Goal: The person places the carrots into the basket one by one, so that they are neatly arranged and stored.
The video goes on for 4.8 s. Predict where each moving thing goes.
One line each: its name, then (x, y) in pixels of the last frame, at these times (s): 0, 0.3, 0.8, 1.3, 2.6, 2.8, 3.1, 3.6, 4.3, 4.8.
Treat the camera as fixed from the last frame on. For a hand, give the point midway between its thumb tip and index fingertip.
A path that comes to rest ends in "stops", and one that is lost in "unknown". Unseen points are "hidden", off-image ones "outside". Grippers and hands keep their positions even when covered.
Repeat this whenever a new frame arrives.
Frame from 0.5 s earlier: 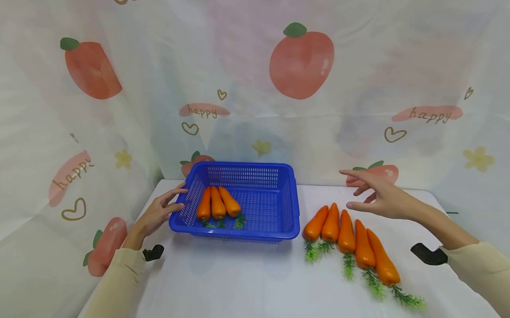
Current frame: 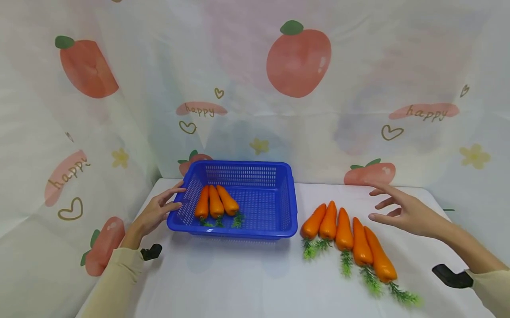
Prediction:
orange toy carrot with green leaves: (381, 259) (381, 259) (381, 259) (381, 259) (383, 259) (386, 252) (385, 225) (386, 190) (365, 179) (323, 167)
right hand: (376, 201) (377, 213) (380, 235) (381, 241) (379, 241) (381, 236) (384, 211) (391, 178) (368, 167) (323, 157)

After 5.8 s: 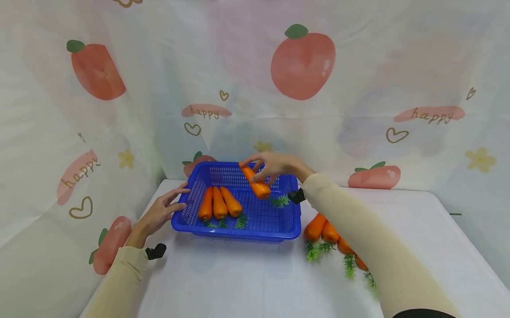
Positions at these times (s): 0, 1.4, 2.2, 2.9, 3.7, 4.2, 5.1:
orange toy carrot with green leaves: (256, 182) (244, 205) stops
right hand: (255, 174) (244, 196) (243, 197) (242, 190) (273, 174) (307, 178) (355, 208)

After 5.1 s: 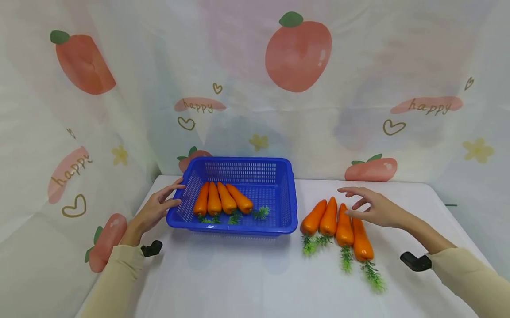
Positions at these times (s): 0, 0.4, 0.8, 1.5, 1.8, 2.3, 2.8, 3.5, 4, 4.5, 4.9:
orange toy carrot with green leaves: (362, 240) (362, 240) (361, 240) (361, 241) (361, 241) (361, 240) (369, 238) (370, 205) (359, 189) (333, 176) (304, 169)
right hand: (351, 202) (359, 214) (360, 223) (361, 227) (361, 227) (361, 227) (366, 224) (372, 192) (360, 178) (333, 167) (304, 160)

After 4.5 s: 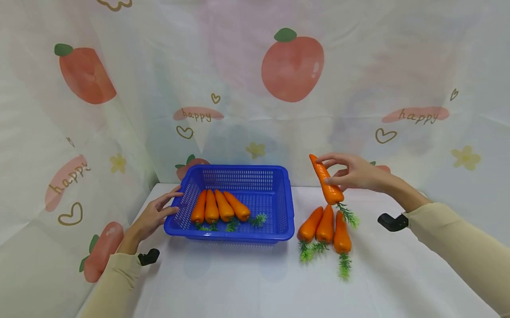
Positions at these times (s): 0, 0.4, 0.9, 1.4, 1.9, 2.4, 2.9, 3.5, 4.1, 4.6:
orange toy carrot with green leaves: (328, 181) (299, 174) (272, 174) (256, 184) (249, 198) (250, 200) stops
right hand: (328, 173) (300, 166) (273, 167) (256, 177) (248, 190) (248, 194) (247, 197) (247, 197) (249, 194) (260, 187)

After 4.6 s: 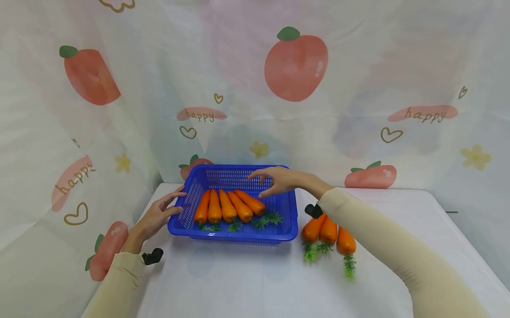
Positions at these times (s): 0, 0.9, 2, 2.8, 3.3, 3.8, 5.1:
right hand: (263, 187) (297, 183) (340, 200) (348, 214) (348, 220) stops

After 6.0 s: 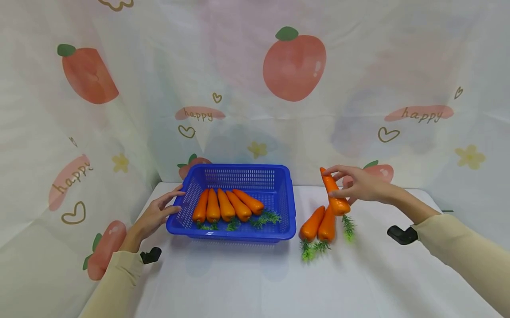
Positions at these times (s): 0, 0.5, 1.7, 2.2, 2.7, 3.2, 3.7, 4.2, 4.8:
orange toy carrot with green leaves: (335, 193) (301, 180) (212, 194) (206, 199) stops
right hand: (335, 186) (300, 172) (215, 185) (211, 191) (209, 192) (210, 190) (220, 184) (248, 176) (299, 177)

